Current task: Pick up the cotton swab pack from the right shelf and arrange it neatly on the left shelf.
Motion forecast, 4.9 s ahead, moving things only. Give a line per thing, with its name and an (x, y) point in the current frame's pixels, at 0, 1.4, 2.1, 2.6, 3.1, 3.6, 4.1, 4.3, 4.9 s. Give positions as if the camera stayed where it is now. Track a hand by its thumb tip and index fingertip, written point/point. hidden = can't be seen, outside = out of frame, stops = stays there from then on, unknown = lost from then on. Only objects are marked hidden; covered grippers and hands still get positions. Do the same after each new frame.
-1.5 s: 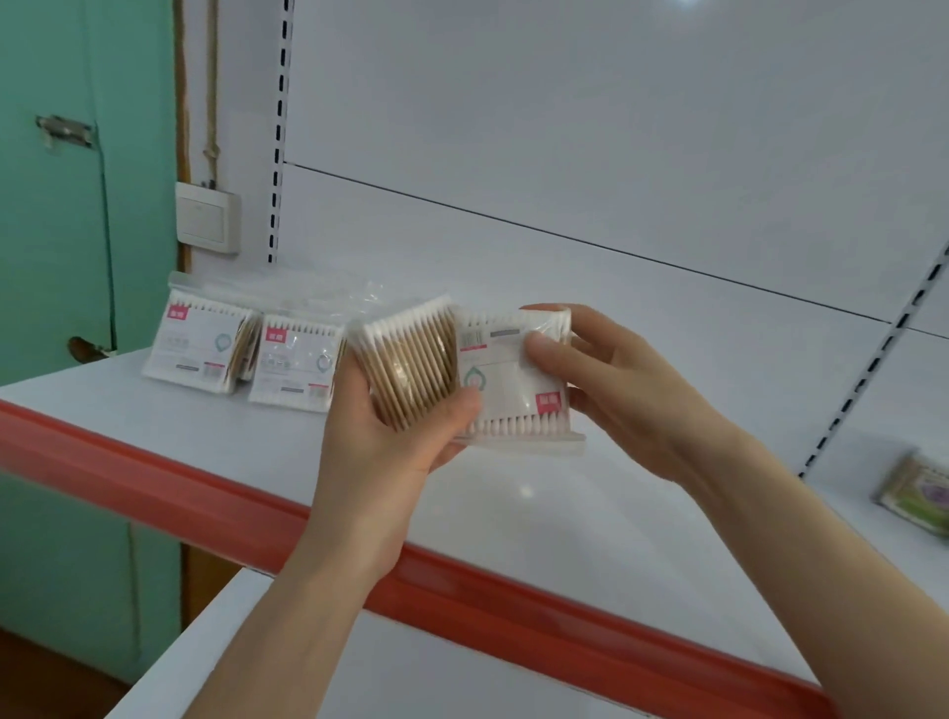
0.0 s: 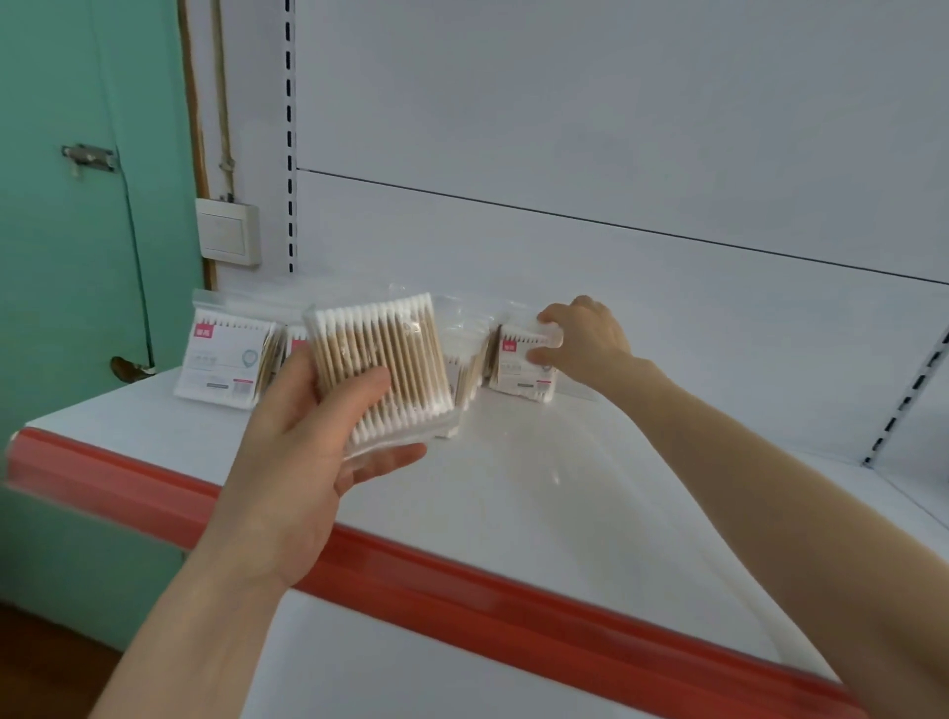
pink-label cotton swab pack: (381, 371) (523, 371) stops
left hand: (384, 370)/(396, 339) (527, 479)/(515, 487) (589, 522)/(560, 528) outside unknown
right hand: (529, 345)/(539, 309) (534, 385)/(553, 383) (724, 424)/(738, 417) outside unknown

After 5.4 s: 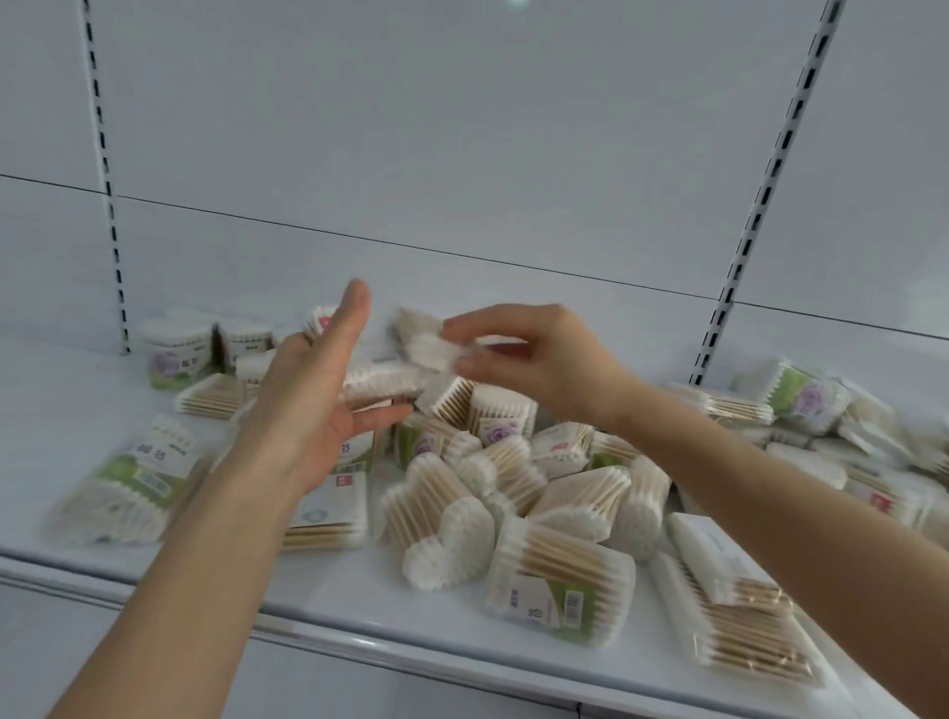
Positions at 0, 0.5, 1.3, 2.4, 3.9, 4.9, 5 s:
pink-label cotton swab pack: (371, 383) (282, 326) (222, 371) hidden outside outside outside
pink-label cotton swab pack: (433, 345) (354, 341) (318, 376) hidden outside outside outside
pink-label cotton swab pack: (530, 356) (530, 356) (458, 298) hidden outside outside outside
left hand: (383, 288)/(376, 320) (359, 343)/(337, 318) (325, 371)/(269, 341) unknown
right hand: (458, 364)/(442, 335) (506, 332)/(502, 306) (488, 284)/(480, 304) unknown

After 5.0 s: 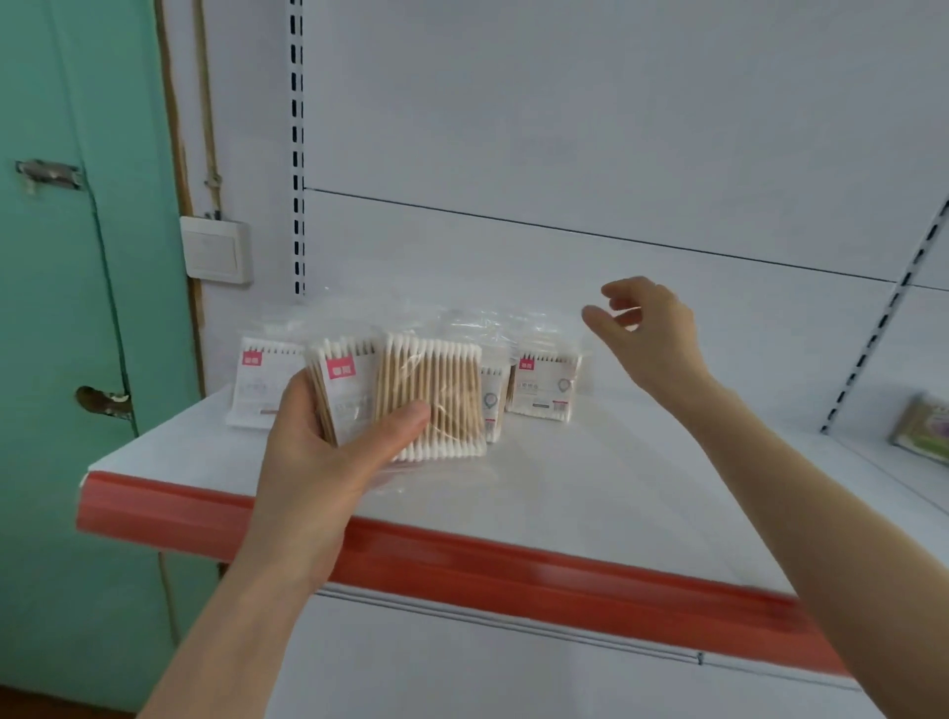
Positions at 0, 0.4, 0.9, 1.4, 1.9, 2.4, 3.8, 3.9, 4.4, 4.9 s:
pink-label cotton swab pack: (346, 388) (369, 383) (386, 394) (381, 414) (419, 416) (551, 418) (546, 404) (546, 404) hidden hidden
pink-label cotton swab pack: (433, 397) (450, 398) (543, 360) (554, 395) (544, 394) hidden hidden hidden hidden hidden
left hand: (420, 423)/(386, 368) (411, 373)/(416, 353) (383, 377)/(378, 366) (375, 401)/(379, 386) (419, 408)/(423, 391) (521, 420)/(519, 396) (683, 520)/(675, 490) (783, 558)/(760, 523) outside outside
right hand: (586, 307)/(598, 288) (425, 489)/(444, 350) (582, 330)/(578, 335) (567, 364)/(575, 352) (576, 351)/(602, 324) (575, 388)/(578, 367) (764, 449)/(772, 441) (835, 467)/(841, 458) outside outside

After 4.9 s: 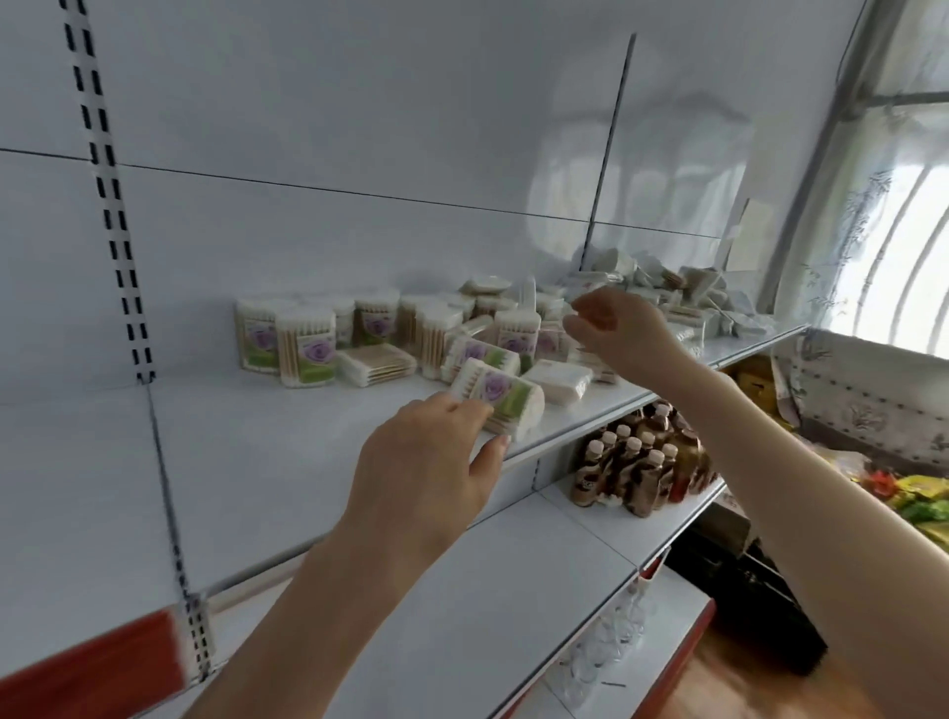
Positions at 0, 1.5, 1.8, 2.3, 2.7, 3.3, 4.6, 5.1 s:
pink-label cotton swab pack: (559, 379) (581, 379) (595, 360) (648, 292) (632, 294) (644, 292) (594, 264) (564, 324)
pink-label cotton swab pack: hidden hidden hidden hidden hidden hidden (581, 275) (589, 304)
pink-label cotton swab pack: hidden hidden hidden hidden hidden hidden (586, 246) (585, 270)
left hand: (511, 415)/(501, 387) (577, 361)/(546, 347) (563, 354)/(538, 325) (608, 300)/(599, 291) (603, 303)/(593, 292) (610, 300)/(602, 291) (592, 274)/(558, 267) (616, 307)/(563, 302)
right hand: (562, 316)/(568, 300) (546, 385)/(549, 369) (561, 354)/(545, 319) (621, 300)/(622, 299) (604, 328)/(616, 318) (610, 327)/(643, 318) (603, 246)/(598, 236) (594, 264)/(599, 251)

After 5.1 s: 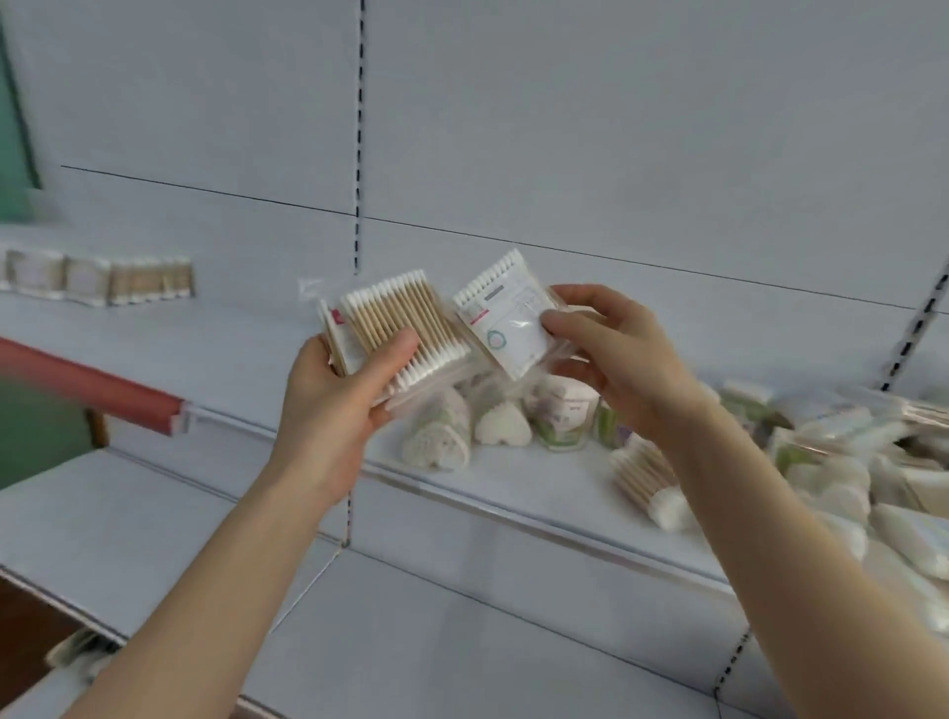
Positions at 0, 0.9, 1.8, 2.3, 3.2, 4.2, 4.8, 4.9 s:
pink-label cotton swab pack: (338, 331) outside outside outside outside outside outside outside
pink-label cotton swab pack: (403, 331) outside outside outside outside outside (32, 278) (25, 277)
pink-label cotton swab pack: (509, 314) outside outside outside hidden outside hidden hidden
left hand: (411, 338)/(395, 324) outside outside outside outside outside outside outside
right hand: (542, 314)/(541, 298) outside outside outside outside outside (10, 253)/(34, 242) (1, 250)/(34, 232)

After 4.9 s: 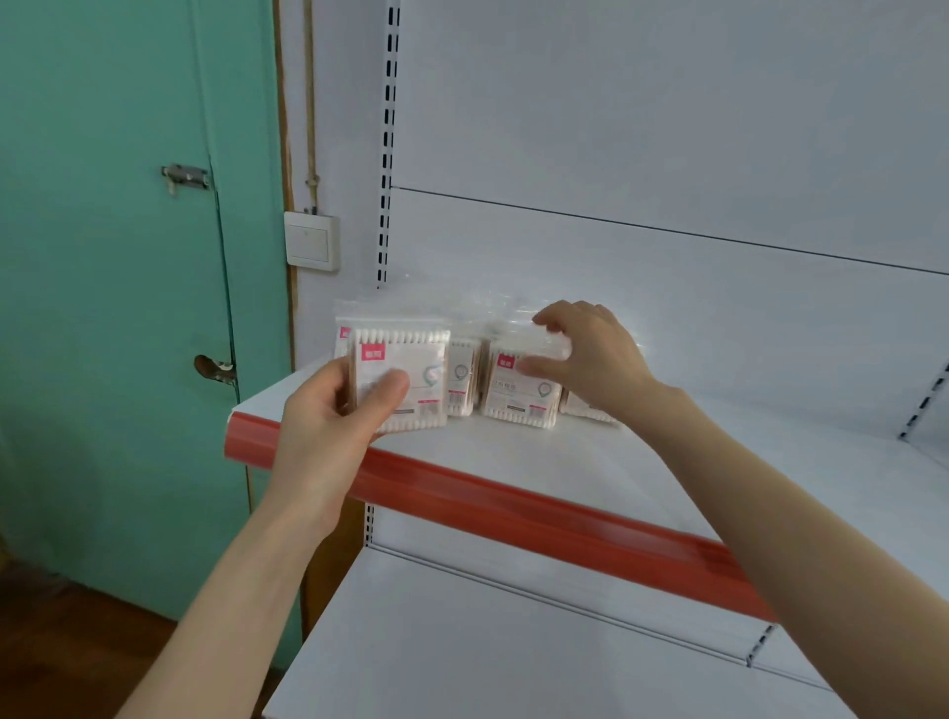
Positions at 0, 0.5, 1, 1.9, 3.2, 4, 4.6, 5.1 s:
pink-label cotton swab pack: (400, 378) (602, 395) (611, 395) (691, 420) hidden hidden hidden hidden
left hand: (402, 375)/(402, 357) (554, 409)/(533, 380) (559, 455)/(545, 478) outside outside outside outside outside
right hand: (517, 352)/(533, 316) (613, 366)/(607, 349) (619, 370)/(620, 356) outside outside outside outside outside

